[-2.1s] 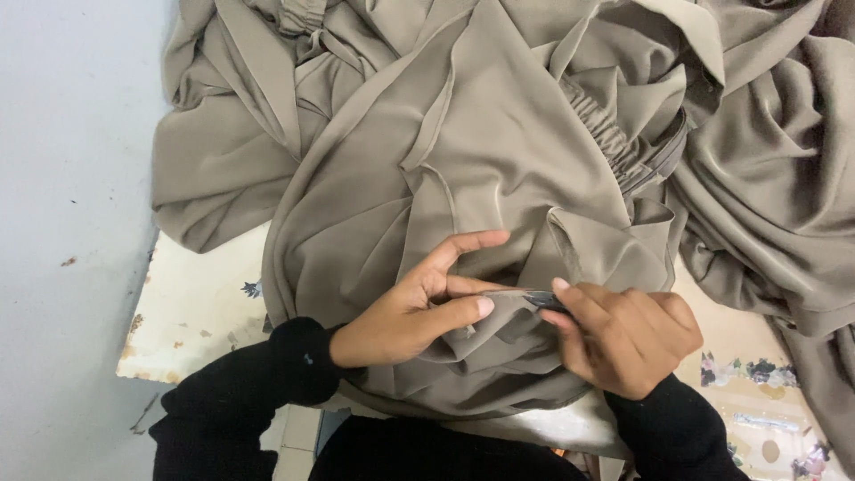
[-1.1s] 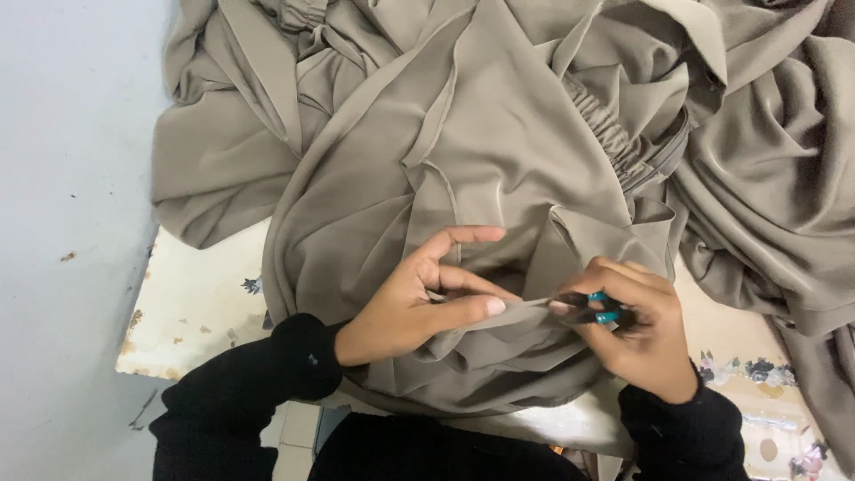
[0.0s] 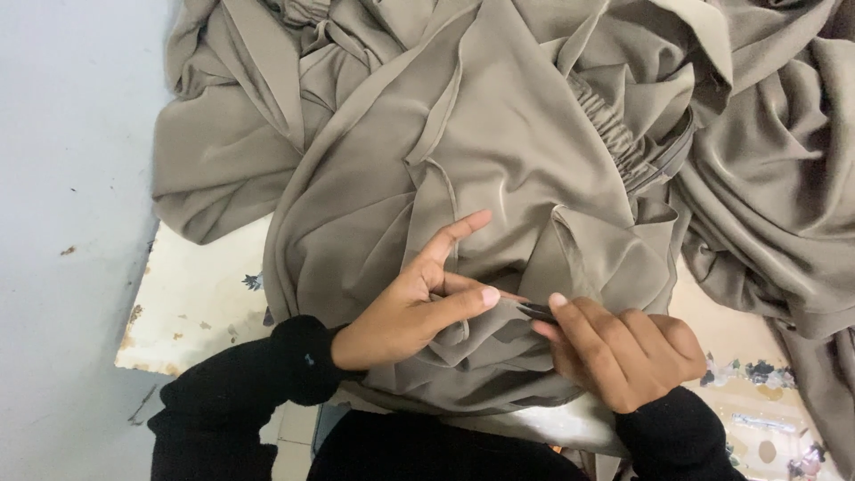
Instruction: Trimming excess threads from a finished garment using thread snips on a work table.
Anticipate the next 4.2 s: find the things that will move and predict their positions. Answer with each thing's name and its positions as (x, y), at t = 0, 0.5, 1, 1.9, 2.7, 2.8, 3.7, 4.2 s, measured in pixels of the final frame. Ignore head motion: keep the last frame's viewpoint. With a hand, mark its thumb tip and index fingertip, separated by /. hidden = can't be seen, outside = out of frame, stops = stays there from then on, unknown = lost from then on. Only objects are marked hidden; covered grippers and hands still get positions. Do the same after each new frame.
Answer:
teal-handled thread snips: (544, 314) (534, 316) (523, 316) (581, 335) (623, 311) (624, 311) (543, 310) (550, 316)
left hand: (495, 295)/(520, 253) (494, 302)/(491, 208) (485, 309)/(472, 204) (486, 309)/(470, 206) (483, 278)/(488, 294) (492, 278)/(504, 289) (497, 302)/(527, 303) (493, 299)/(525, 301)
right hand: (539, 317)/(562, 295) (531, 323)/(550, 293) (525, 320)/(540, 301) (527, 320)/(540, 310) (574, 305)/(586, 319) (568, 302)/(585, 321) (548, 317)/(558, 294) (553, 319)/(565, 297)

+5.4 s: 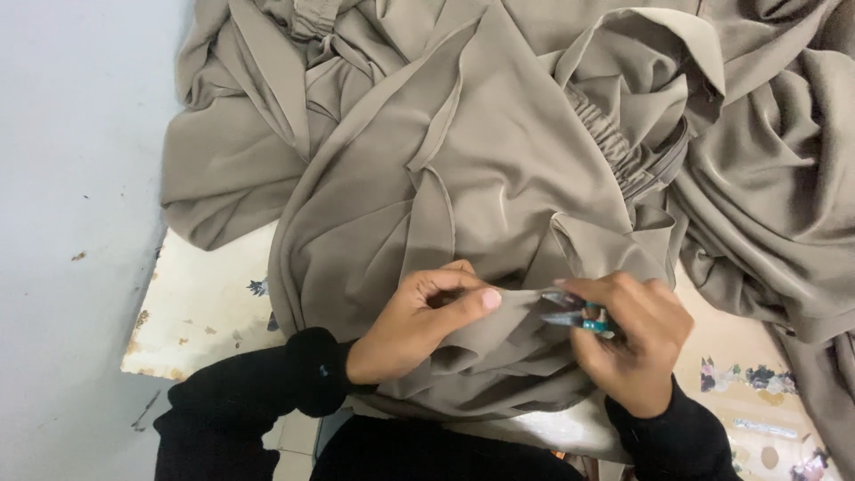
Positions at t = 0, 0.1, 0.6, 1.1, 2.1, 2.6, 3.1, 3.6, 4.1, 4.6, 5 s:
teal-handled thread snips: (583, 314) (577, 304) (534, 315) (530, 322) (596, 304) (572, 314) (556, 309) (571, 312) (576, 310) (564, 311) (543, 320)
left hand: (493, 296)/(497, 314) (494, 297)/(508, 304) (501, 315)/(513, 326) (495, 310)/(462, 348) (492, 291)/(461, 283) (492, 301)/(508, 257) (486, 297)/(506, 249) (485, 297)/(505, 243) (480, 300)/(490, 224) (477, 302)/(484, 221) (481, 317)/(490, 231)
right hand: (577, 311)/(562, 290) (555, 302)/(569, 276) (538, 322)/(547, 299) (534, 328)/(544, 303) (556, 291)/(564, 286) (553, 308)/(570, 294) (554, 312)/(576, 295) (569, 314)/(587, 294) (572, 310)/(584, 296) (561, 322)/(584, 292) (541, 327)/(561, 302)

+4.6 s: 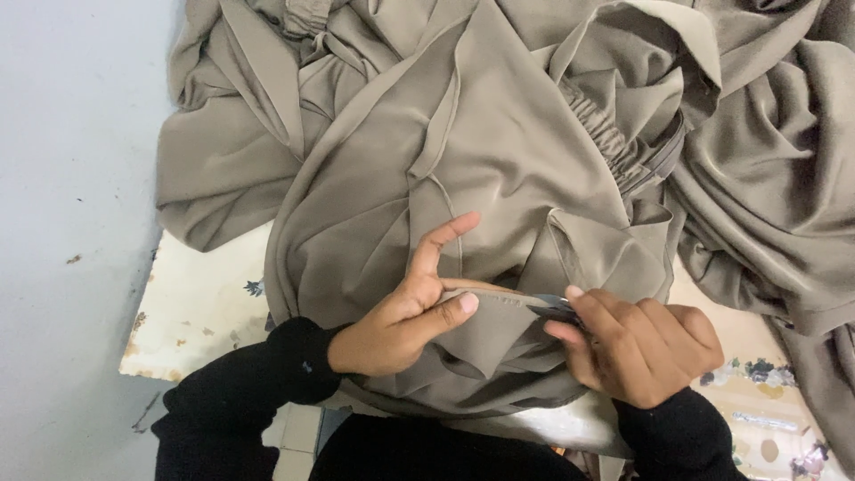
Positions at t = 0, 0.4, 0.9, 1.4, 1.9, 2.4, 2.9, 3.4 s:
teal-handled thread snips: (560, 310) (540, 318) (535, 320) (533, 322) (574, 325) (546, 319) (528, 315) (523, 318)
left hand: (472, 302)/(479, 220) (475, 317)/(484, 230) (474, 323)/(483, 237) (478, 321)/(488, 234) (477, 310)/(490, 254) (490, 312)/(479, 222) (484, 318)/(477, 223) (468, 321)/(478, 224)
right hand: (557, 320)/(580, 290) (537, 325)/(557, 300) (532, 325)/(555, 300) (526, 328)/(551, 308) (547, 318)/(537, 303) (538, 321)/(544, 294) (531, 318)/(542, 295) (529, 322)/(539, 301)

